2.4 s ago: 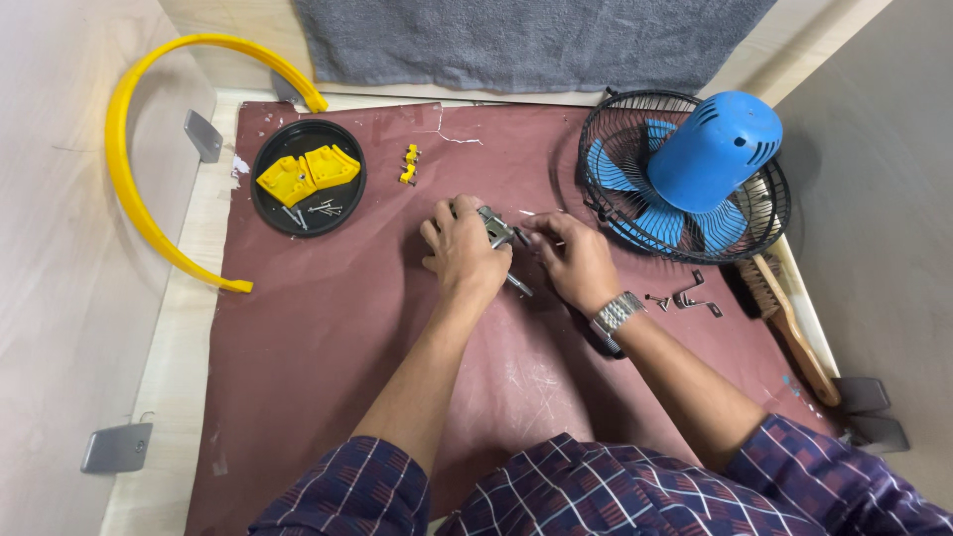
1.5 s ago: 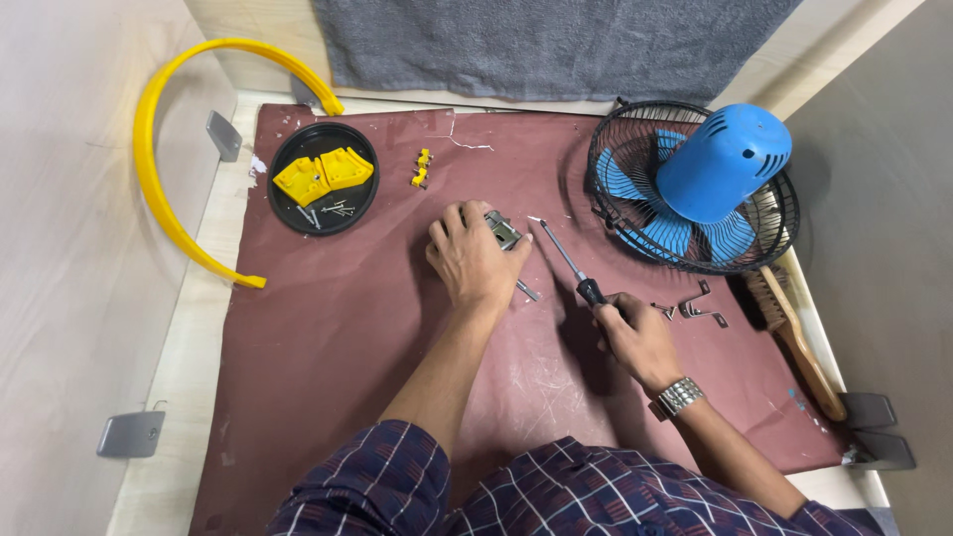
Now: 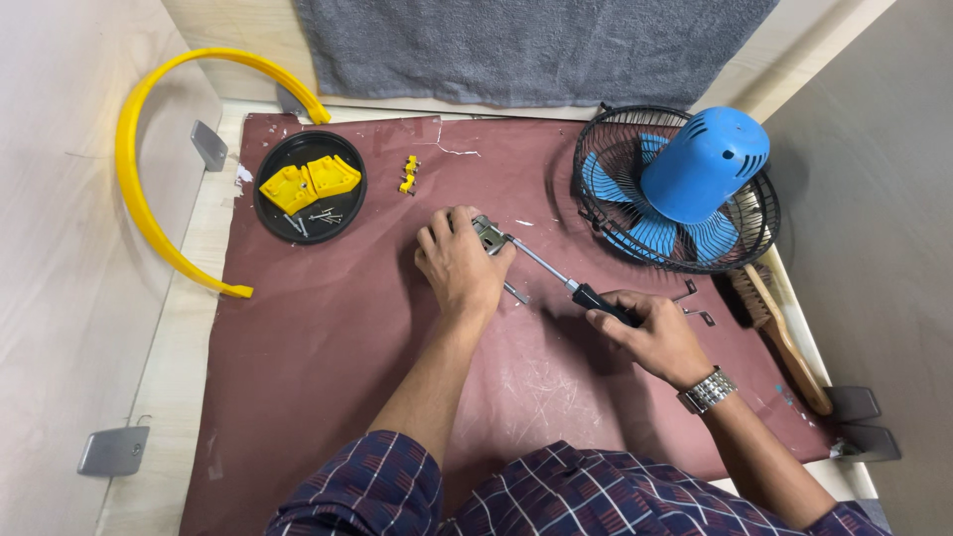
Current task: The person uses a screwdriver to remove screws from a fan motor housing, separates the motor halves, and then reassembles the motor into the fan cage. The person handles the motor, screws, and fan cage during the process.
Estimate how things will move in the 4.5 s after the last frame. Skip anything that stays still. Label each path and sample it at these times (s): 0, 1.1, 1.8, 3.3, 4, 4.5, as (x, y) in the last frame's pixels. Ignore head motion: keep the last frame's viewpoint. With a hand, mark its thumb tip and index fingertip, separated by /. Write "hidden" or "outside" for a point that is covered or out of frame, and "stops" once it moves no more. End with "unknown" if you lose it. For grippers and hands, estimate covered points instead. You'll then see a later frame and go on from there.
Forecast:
right hand: (593, 317)/(595, 316) (591, 307)/(601, 287) (589, 300)/(591, 323) (598, 298)/(604, 298) (587, 310)/(595, 313) (585, 315)/(611, 290)

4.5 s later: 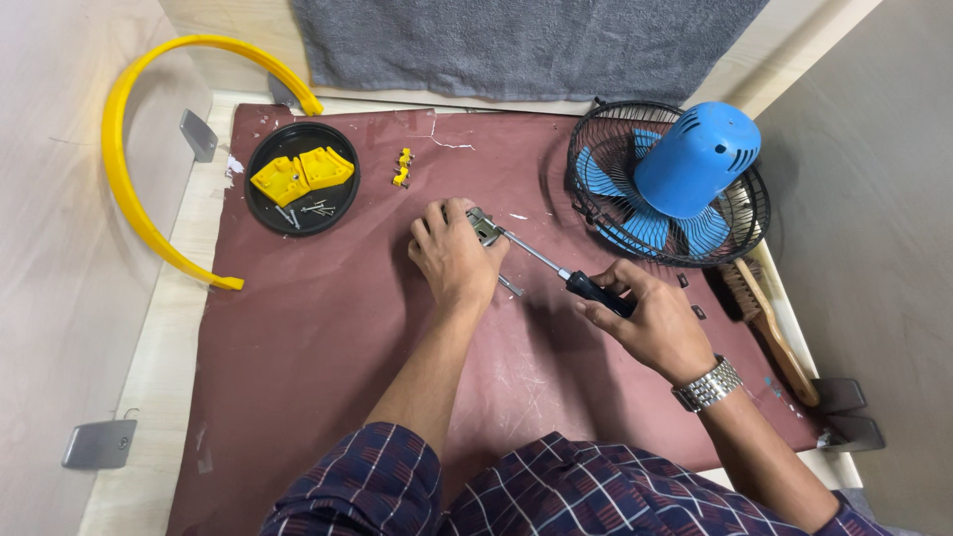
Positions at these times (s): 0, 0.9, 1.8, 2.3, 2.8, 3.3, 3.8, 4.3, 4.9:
right hand: (579, 311)/(604, 285) (584, 311)/(605, 286) (576, 309)/(593, 307) (575, 302)/(581, 312) (579, 291)/(588, 313) (573, 319)/(590, 308) (576, 314)/(591, 312) (577, 313)/(590, 312) (581, 298)/(580, 314)

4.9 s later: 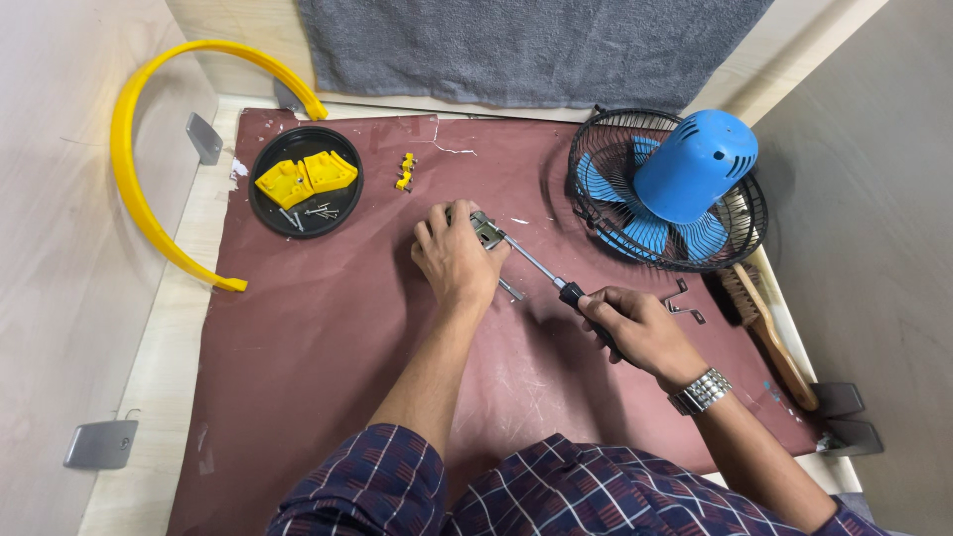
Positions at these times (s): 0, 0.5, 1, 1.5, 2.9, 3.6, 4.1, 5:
right hand: (582, 302)/(581, 318) (576, 320)/(588, 326) (575, 313)/(590, 318) (576, 308)/(583, 321) (580, 306)/(587, 327) (581, 306)/(583, 328) (573, 316)/(591, 321) (578, 315)/(592, 318)

